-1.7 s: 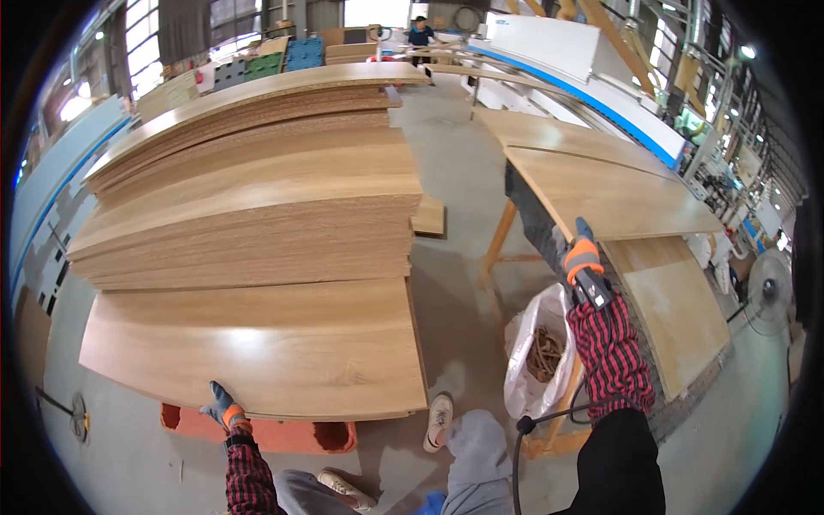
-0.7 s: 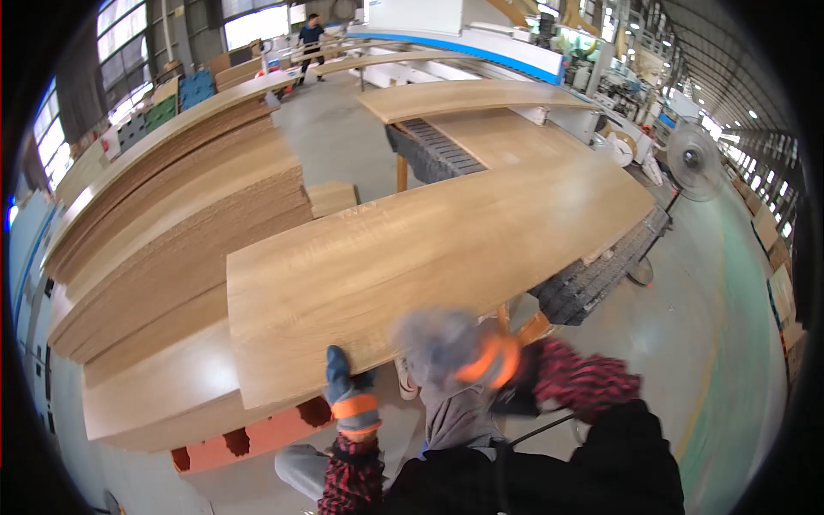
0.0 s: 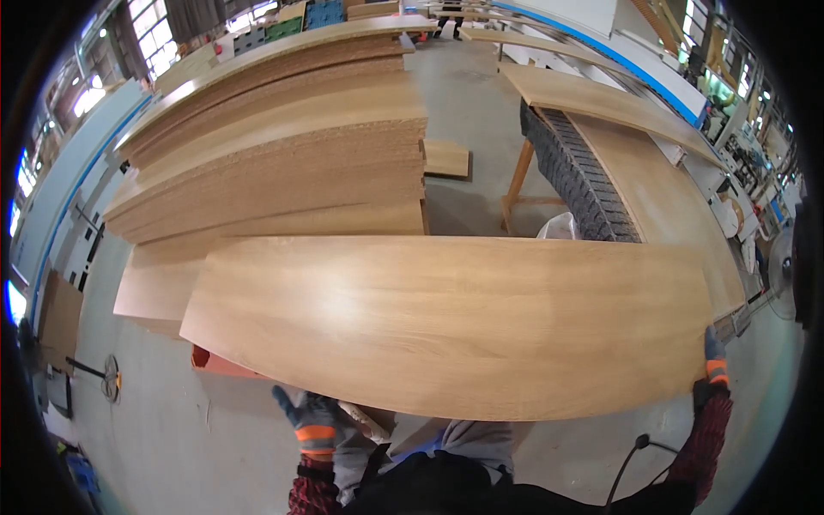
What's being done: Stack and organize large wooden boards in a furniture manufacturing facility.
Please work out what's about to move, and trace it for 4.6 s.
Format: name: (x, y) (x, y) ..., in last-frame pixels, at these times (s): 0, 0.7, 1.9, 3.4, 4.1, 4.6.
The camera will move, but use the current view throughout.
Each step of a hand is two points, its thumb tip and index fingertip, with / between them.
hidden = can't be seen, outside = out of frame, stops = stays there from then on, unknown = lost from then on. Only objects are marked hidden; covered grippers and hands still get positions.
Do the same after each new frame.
long oak-finish board: (451, 322) (324, 292) (283, 273) (173, 295) (173, 295) hidden
long oak-finish board: (612, 109) (612, 109) (612, 109) (479, 307) (363, 331) (262, 282)
left hand: (282, 389)/(311, 374) (214, 344)/(226, 347) (210, 300)/(197, 329) (272, 344)/(286, 334) (235, 358)/(246, 346) (243, 311)/(230, 328)
right hand: (704, 332)/(711, 336) (542, 313)/(543, 314) (593, 170)/(589, 156) (678, 318)/(689, 311) (703, 331)/(690, 329) (462, 300)/(469, 296)

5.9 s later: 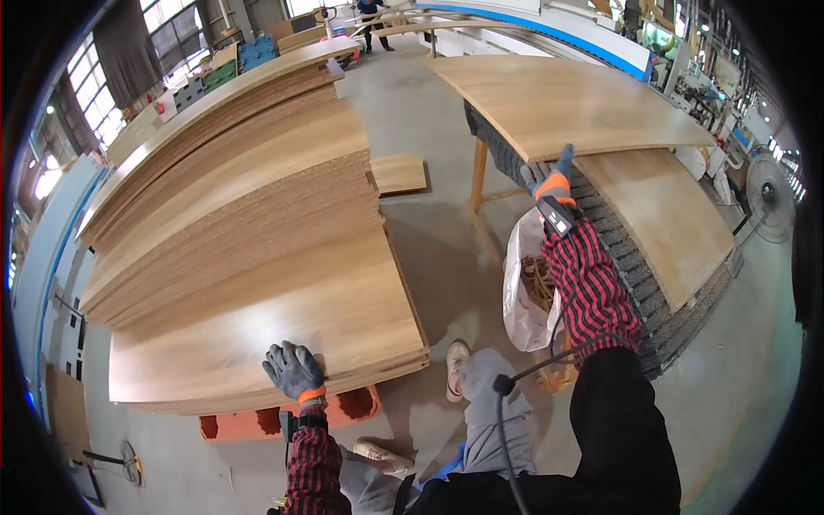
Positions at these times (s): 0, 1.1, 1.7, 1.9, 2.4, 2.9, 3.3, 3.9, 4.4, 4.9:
long oak-finish board: (586, 118) (528, 312) (409, 380) (371, 396) (268, 332) (264, 327) (264, 321) (255, 334) (250, 362) (233, 361)
left hand: (299, 350)/(286, 345) (357, 402)/(360, 387) (281, 440)/(288, 420) (221, 423)/(226, 410) (228, 373)/(222, 394) (202, 374)/(203, 396) (227, 348)/(200, 354) (315, 345)/(283, 337) (230, 423)/(223, 423) (180, 425)/(195, 413)
right hand: (570, 151)/(546, 155) (562, 339)/(564, 316) (712, 291)/(718, 305) (692, 292)/(692, 298) (452, 317)/(457, 306) (399, 325)/(422, 312) (398, 322)/(419, 311) (403, 349)/(420, 332) (392, 352)/(396, 355) (501, 375)/(505, 375)

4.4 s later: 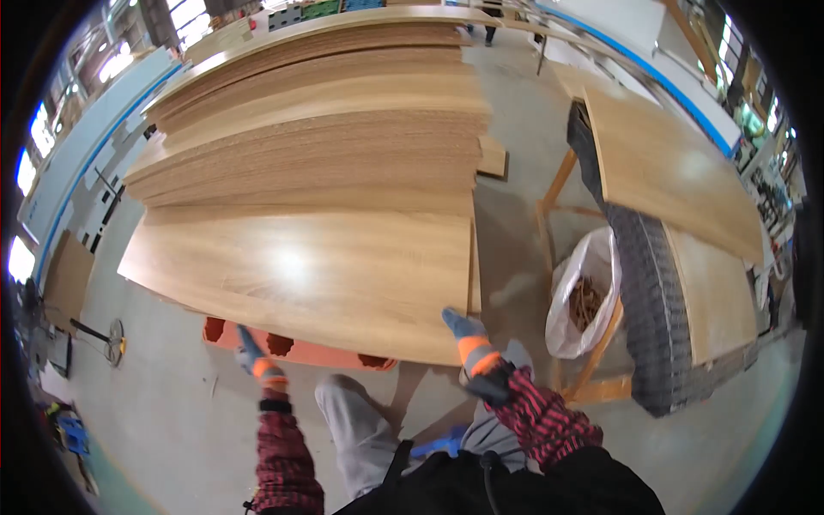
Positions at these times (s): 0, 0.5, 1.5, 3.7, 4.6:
long oak-finish board: (303, 277) (289, 272) outside outside outside
long oak-finish board: (669, 170) (669, 170) (669, 170) (669, 170) (694, 293)
long oak-finish board: (624, 106) (624, 106) (624, 106) (624, 106) (679, 201)
left hand: (246, 334)/(237, 332) (191, 320)/(210, 313) (187, 77)/(203, 80) (370, 25)/(363, 15) (596, 151)/(593, 161)
right hand: (442, 314)/(442, 319) (530, 371)/(530, 373) (550, 27)/(548, 42) (668, 225)/(683, 228) (592, 375)/(579, 383)

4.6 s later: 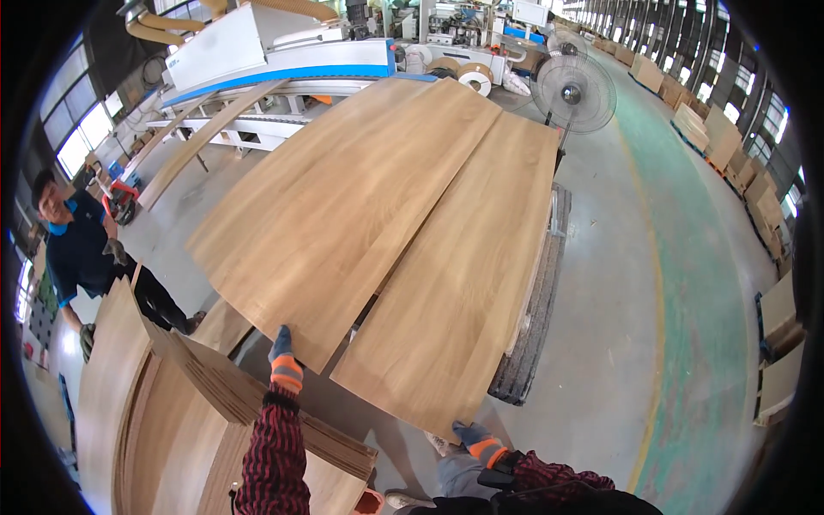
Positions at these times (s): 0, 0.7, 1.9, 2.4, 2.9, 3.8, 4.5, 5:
long oak-finish board: (457, 277) (524, 233) hidden hidden hidden hidden hidden hidden
long oak-finish board: (373, 219) (426, 274) (444, 257) (403, 258) (379, 264) hidden hidden hidden
long oak-finish board: (290, 167) (290, 167) (290, 167) (290, 167) (325, 228) (415, 331) (411, 317) (440, 264)
long oak-finish board: (212, 131) (212, 131) (212, 131) (212, 131) (212, 131) (212, 131) (212, 131) (322, 183)
left hand: (282, 329)/(289, 328) (400, 469)/(407, 469) (407, 425)/(403, 421) (425, 416)/(413, 407) (384, 417)/(375, 414) (360, 486)/(361, 483) (232, 343)/(236, 348) (285, 300)/(290, 293)
right hand: (451, 422)/(453, 424) (471, 399)/(471, 404) (375, 276)/(385, 273) (398, 269)/(403, 269) (356, 238)/(349, 249) (468, 421)/(470, 428) (426, 323)/(432, 312) (429, 299)/(437, 297)

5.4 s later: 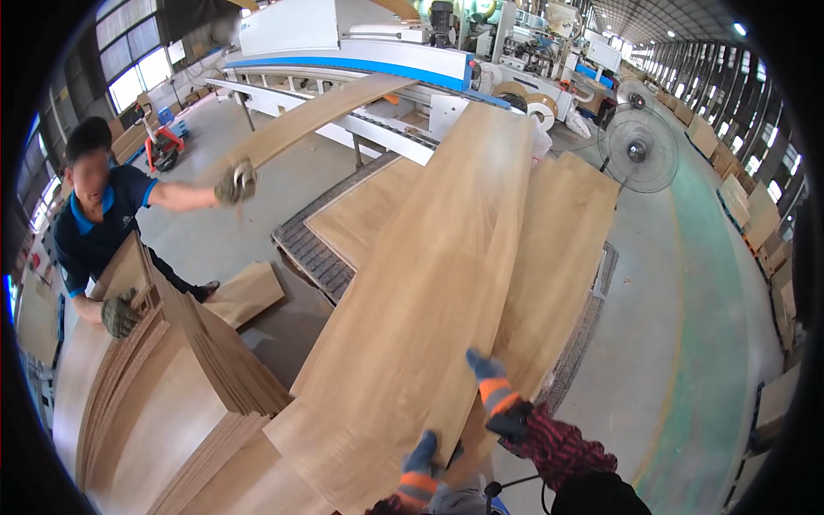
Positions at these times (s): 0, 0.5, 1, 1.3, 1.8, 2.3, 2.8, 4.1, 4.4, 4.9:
long oak-finish board: (431, 283) (406, 395) (431, 397) (444, 332) (547, 219) stops
long oak-finish board: (303, 120) (303, 120) (303, 120) (303, 120) (303, 120) (374, 172) (418, 219) (461, 372) (494, 298) (474, 311)
left hand: (424, 440)/(431, 435) outside outside outside (331, 473)/(335, 474) (266, 278)/(278, 284) (398, 359)/(406, 353) outside outside outside
right hand: (464, 353)/(468, 356) (412, 484)/(415, 482) (447, 383)/(456, 361) (494, 335)/(499, 314) (397, 249)/(402, 260) (341, 235)/(341, 236) (455, 281)/(449, 281) (486, 278)/(494, 270) (506, 207)/(514, 201) (516, 195)/(519, 200)

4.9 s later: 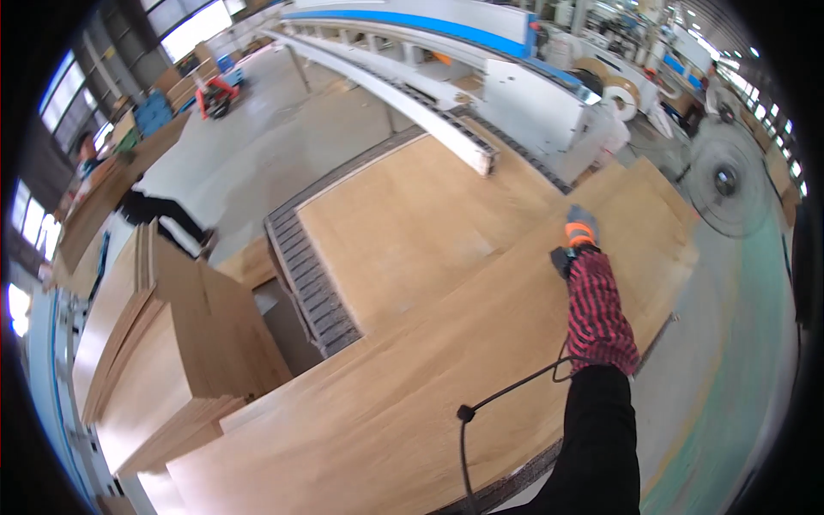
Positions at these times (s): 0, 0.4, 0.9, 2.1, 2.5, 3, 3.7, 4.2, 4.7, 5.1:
long oak-finish board: (425, 399) (384, 453) (440, 427) (533, 385) stops
thin edge-banding strip: hidden hidden hidden (629, 322) (639, 332) (700, 366) hidden hidden hidden hidden
left hand: outside outside (262, 464)/(241, 454) (588, 272)/(559, 262) (605, 278)/(580, 261) (590, 279)/(570, 263) (572, 290)/(554, 274) (575, 292)/(559, 277) (617, 230)/(602, 216) (631, 180)/(615, 176)
right hand: (573, 207)/(577, 214) (631, 234)/(626, 240) (627, 246)/(623, 254) (643, 316)/(645, 324) (648, 320)/(651, 332) (718, 360)/(716, 366) (632, 175)/(627, 182) (627, 179)/(624, 186) (615, 181)/(610, 189) (612, 188)/(610, 194)

